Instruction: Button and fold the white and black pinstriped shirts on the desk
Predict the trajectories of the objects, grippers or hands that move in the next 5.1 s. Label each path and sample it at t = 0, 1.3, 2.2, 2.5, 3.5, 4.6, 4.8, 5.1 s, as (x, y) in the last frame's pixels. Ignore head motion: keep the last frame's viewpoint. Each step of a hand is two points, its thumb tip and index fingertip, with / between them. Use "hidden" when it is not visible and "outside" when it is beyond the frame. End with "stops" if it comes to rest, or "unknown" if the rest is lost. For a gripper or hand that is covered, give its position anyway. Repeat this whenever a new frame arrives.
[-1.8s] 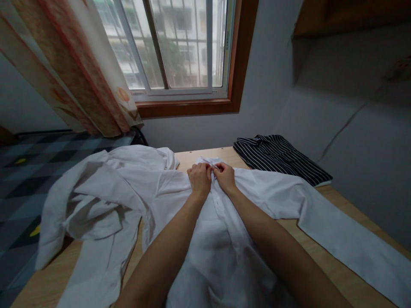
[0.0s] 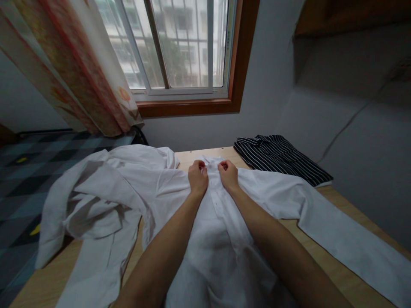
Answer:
white button-up shirt: (222, 224) (223, 226) (225, 228) (227, 230) (225, 231) stops
left hand: (205, 169)/(205, 165) (210, 167)/(207, 156) (205, 171)/(204, 172) (202, 164)/(203, 176) (200, 165)/(199, 168) (193, 167)/(189, 156) (195, 170)/(192, 157) (193, 172)/(204, 162)
right hand: (219, 165)/(219, 166) (224, 183)/(221, 175) (232, 177)/(234, 179) (237, 165)/(235, 176) (234, 164)/(235, 165) (237, 163)/(240, 161) (235, 162)/(239, 161) (235, 167)/(238, 160)

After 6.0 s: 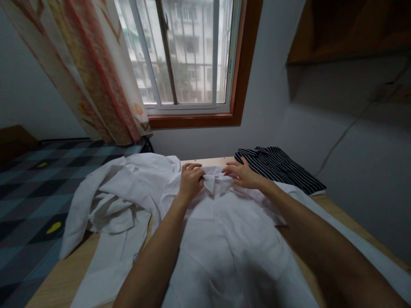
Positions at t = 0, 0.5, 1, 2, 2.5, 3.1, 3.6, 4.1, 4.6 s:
white button-up shirt: (226, 236) (225, 236) (226, 234) (226, 236) (222, 232) (223, 230) (225, 228) (227, 235) (226, 244)
left hand: (201, 177)/(206, 179) (198, 176)/(200, 176) (212, 182)/(205, 169) (199, 170)/(194, 165) (197, 176)/(196, 165) (201, 171)/(198, 172) (211, 177)/(210, 178) (209, 192)/(209, 176) (211, 203)/(210, 205)
right hand: (236, 180)/(223, 176) (230, 177)/(235, 177) (219, 183)/(219, 171) (237, 177)/(239, 172) (230, 171)/(225, 169) (222, 167)/(231, 166) (227, 172)/(226, 165) (228, 189)/(229, 176) (219, 194)/(219, 190)

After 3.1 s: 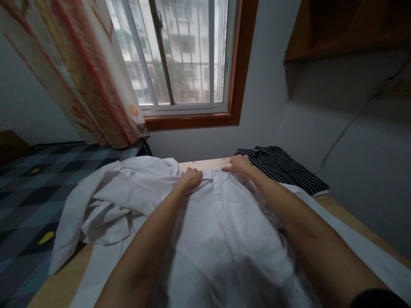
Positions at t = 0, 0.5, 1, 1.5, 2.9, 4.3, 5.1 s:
white button-up shirt: (225, 234) (227, 233) (229, 240) (229, 251) (228, 251) (229, 245) (230, 246)
left hand: (200, 174)/(198, 174) (211, 179)/(210, 180) (210, 195)/(209, 178) (212, 207)/(211, 209) (211, 191)/(213, 190) (216, 192)/(218, 194) (216, 194)/(217, 196)
right hand: (222, 169)/(232, 167) (227, 174)/(227, 167) (229, 192)/(230, 178) (220, 198)/(219, 193) (216, 205)/(220, 195) (222, 193)/(221, 192) (222, 194)/(220, 194)

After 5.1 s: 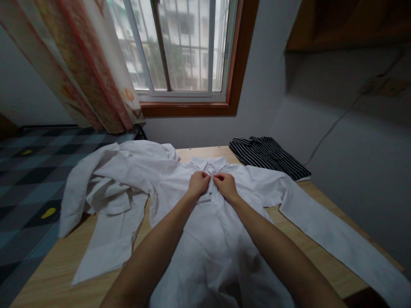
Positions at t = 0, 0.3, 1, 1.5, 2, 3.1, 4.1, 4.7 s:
white button-up shirt: (219, 221) (219, 221) (219, 221) (220, 220) (220, 222) (220, 210) (218, 214) (219, 218)
left hand: (208, 178)/(209, 180) (211, 178)/(211, 182) (211, 177)/(211, 182) (208, 178)/(210, 178) (209, 176)/(212, 176) (204, 162)/(205, 157) (200, 253)/(204, 254) outside
right hand: (214, 177)/(212, 178) (214, 178)/(212, 178) (213, 179)/(212, 180) (214, 177)/(214, 178) (222, 181)/(220, 173) (218, 170)/(222, 161) (219, 209)/(214, 193) (233, 251)/(222, 219)

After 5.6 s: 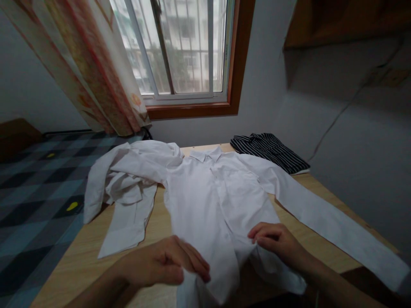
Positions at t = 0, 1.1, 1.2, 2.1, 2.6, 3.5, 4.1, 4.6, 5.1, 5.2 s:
white button-up shirt: (220, 204) (218, 204) (217, 204) (211, 203) stops
left hand: (190, 276)/(202, 301) (214, 216)/(213, 193) (213, 214)/(212, 193) (202, 185)/(202, 184) (207, 179)/(207, 180) (206, 178)/(207, 180) (208, 180)/(208, 184) stops
right hand: (256, 239)/(253, 246) (244, 238)/(238, 231) (226, 209)/(220, 196) (209, 189)/(214, 182) (211, 184)/(213, 181) (212, 179)/(211, 180) (213, 178)/(212, 181) (212, 180)/(211, 180) stops

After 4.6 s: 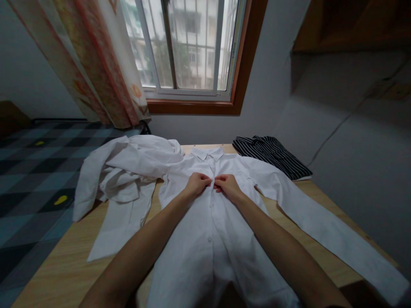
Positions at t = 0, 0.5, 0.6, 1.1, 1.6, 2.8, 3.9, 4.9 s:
white button-up shirt: (213, 203) (212, 203) (213, 203) (213, 203) (212, 202) (216, 195) (220, 206) (213, 202)
left hand: (211, 181)/(210, 186) (212, 179)/(211, 186) (211, 179)/(211, 185) (210, 179)/(212, 183) (206, 180)/(209, 173) (214, 216)/(211, 211) (186, 187)/(188, 191) (180, 260)/(191, 232)
right hand: (214, 182)/(213, 181) (213, 183)/(213, 184) (212, 182)/(212, 184) (213, 180)/(213, 182) (219, 179)/(221, 171) (243, 276)/(230, 244) (262, 228)/(265, 242) (211, 238)/(203, 221)

